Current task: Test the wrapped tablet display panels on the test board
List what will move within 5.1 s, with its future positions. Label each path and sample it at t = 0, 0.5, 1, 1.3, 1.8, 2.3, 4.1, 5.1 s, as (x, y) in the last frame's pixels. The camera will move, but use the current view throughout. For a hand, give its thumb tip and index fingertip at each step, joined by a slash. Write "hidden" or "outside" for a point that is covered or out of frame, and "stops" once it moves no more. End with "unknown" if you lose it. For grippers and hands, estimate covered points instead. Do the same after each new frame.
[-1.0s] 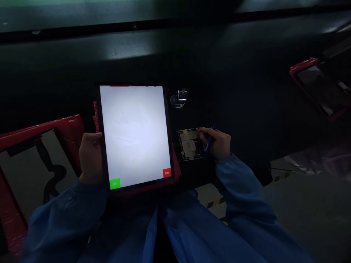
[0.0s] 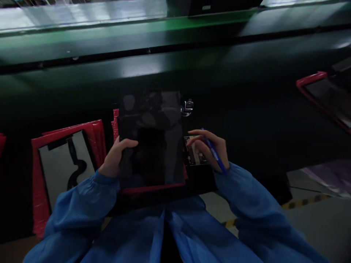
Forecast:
tablet display panel with black flex cable: (151, 139) (142, 157) (151, 146) (151, 144) (152, 143) (152, 143) (73, 166) (73, 166)
blue pen: (214, 152) (191, 130) (223, 121) (203, 141) (182, 148) (182, 151) (199, 152) (184, 158)
orange ribbon cable: hidden hidden (193, 139) hidden hidden hidden (156, 156) (153, 156)
left hand: (137, 140)/(135, 135) (103, 147)/(121, 130) (122, 136)/(141, 129) (125, 141)/(134, 121) (159, 148)/(161, 146) (162, 148)/(159, 150) (62, 147)/(68, 144) (141, 141)/(144, 139)
right hand: (192, 139)/(188, 133) (167, 128)/(164, 118) (193, 117)/(191, 100) (177, 137)/(183, 128) (166, 145)/(172, 141) (164, 146)/(174, 144) (175, 140)/(175, 138) (157, 150)/(165, 152)

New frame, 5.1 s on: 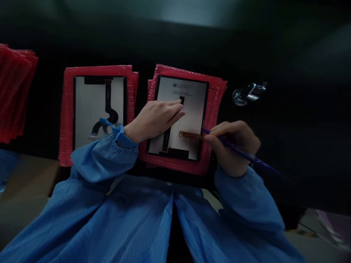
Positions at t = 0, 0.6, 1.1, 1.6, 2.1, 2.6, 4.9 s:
tablet display panel with black flex cable: (178, 118) (178, 118) (191, 118) (184, 117) (183, 116) (183, 115) (179, 84)
blue pen: (244, 154) (256, 151) (248, 146) (235, 145) (228, 145) (238, 145) (237, 182)
orange ribbon cable: (193, 136) (212, 137) (214, 129) (210, 126) (206, 127) (211, 127) hidden
left hand: (181, 113)/(181, 112) (193, 99)/(186, 121) (216, 102)/(191, 133) (207, 122)/(203, 125) (206, 127)/(203, 131) (206, 123)/(203, 128) unknown
right hand: (205, 131)/(211, 136) (222, 136)/(233, 136) (215, 121)/(234, 126) (211, 126)/(224, 130) (208, 129)/(219, 133) (212, 128)/(229, 132) (207, 138)/(203, 118)

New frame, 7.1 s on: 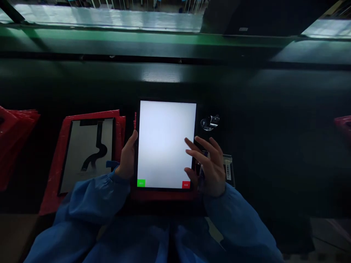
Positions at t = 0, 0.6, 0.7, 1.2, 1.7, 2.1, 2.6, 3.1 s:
tablet display panel with black flex cable: (166, 145) (168, 148) (167, 147) (171, 145) (169, 146) (169, 148) (173, 158) (173, 156)
blue pen: hidden (212, 133) (215, 143) (225, 168) (214, 174) (215, 148) (216, 121) (202, 112)
clear protective film: hidden (169, 146) (169, 135) (165, 150) (165, 151) (163, 153) (164, 136) (164, 128)
left hand: (138, 130)/(152, 131) (142, 130)/(154, 136) (141, 131)/(153, 137) (140, 132)/(150, 141) (140, 133)/(147, 142) (141, 135)/(152, 137) (153, 141)/(164, 148) (146, 134)/(157, 134)
right hand: (187, 167)/(187, 153) (199, 112)/(202, 118) (193, 129)/(197, 132) (210, 174)/(195, 173) (206, 175)/(191, 180) (211, 173)/(196, 177) (187, 127)/(202, 86) (191, 110)/(196, 88)

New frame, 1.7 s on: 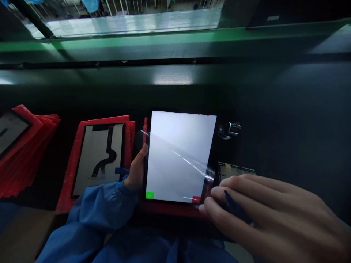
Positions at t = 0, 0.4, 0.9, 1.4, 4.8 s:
tablet display panel with black flex cable: (179, 156) (179, 158) (183, 169) (184, 167) (176, 162)
blue pen: (236, 207) (237, 173) (239, 138) (219, 123) (276, 199)
clear protective film: (174, 168) (172, 170) (174, 151) (174, 137) hidden
left hand: (148, 141)/(156, 150) (150, 143)/(161, 146) (162, 149)/(173, 157) (155, 142)/(166, 141) (150, 142)/(158, 148)
right hand: (225, 208)/(204, 206) (232, 206)/(211, 205) (200, 142)/(221, 95) (206, 120)/(213, 94) (264, 173)/(258, 166)

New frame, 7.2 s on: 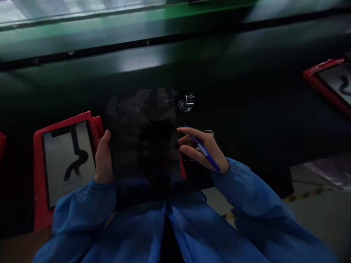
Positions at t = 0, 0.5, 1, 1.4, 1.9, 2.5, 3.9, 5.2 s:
tablet display panel with black flex cable: (69, 163) (69, 163) (69, 163) (69, 163) (69, 163) (69, 163) (73, 162) (93, 149)
tablet display panel with black flex cable: (144, 145) (135, 160) (143, 149) (146, 145) (146, 144) (145, 144) (75, 161) (93, 149)
blue pen: (204, 150) (201, 119) (202, 106) (201, 126) (179, 139) (176, 144) (184, 136) (169, 165)
orange ribbon cable: hidden hidden (190, 129) (188, 138) (161, 142) stops
red bubble-wrap sleeve: hidden hidden (148, 146) (148, 146) (148, 146) (148, 146) (75, 164) (93, 148)
left hand: (108, 130)/(114, 130) (103, 155)/(115, 142) (125, 145)/(129, 137) (114, 152)/(131, 137) (154, 146)/(159, 144) (156, 147)/(155, 149) (45, 169)/(39, 176) (139, 142)/(146, 130)
right hand: (180, 142)/(176, 133) (163, 123)/(166, 100) (183, 107)/(183, 86) (177, 124)/(187, 116) (161, 145)/(170, 138) (160, 145)/(170, 142) (167, 133)/(172, 127) (144, 163)/(155, 165)

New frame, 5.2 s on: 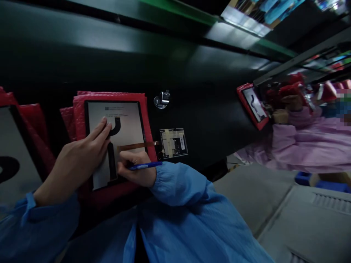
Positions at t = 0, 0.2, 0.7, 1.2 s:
blue pen: (145, 166) (147, 160) (161, 137) (170, 140)
orange ribbon cable: (136, 145) (136, 146) (136, 148) (145, 137)
left hand: (108, 141)/(116, 126) (105, 141)/(117, 132) (130, 151)/(124, 148) (127, 146)/(125, 138)
right hand: (115, 168)/(129, 168) (122, 154)/(126, 153) (145, 145)/(148, 129) (151, 139)/(159, 137)

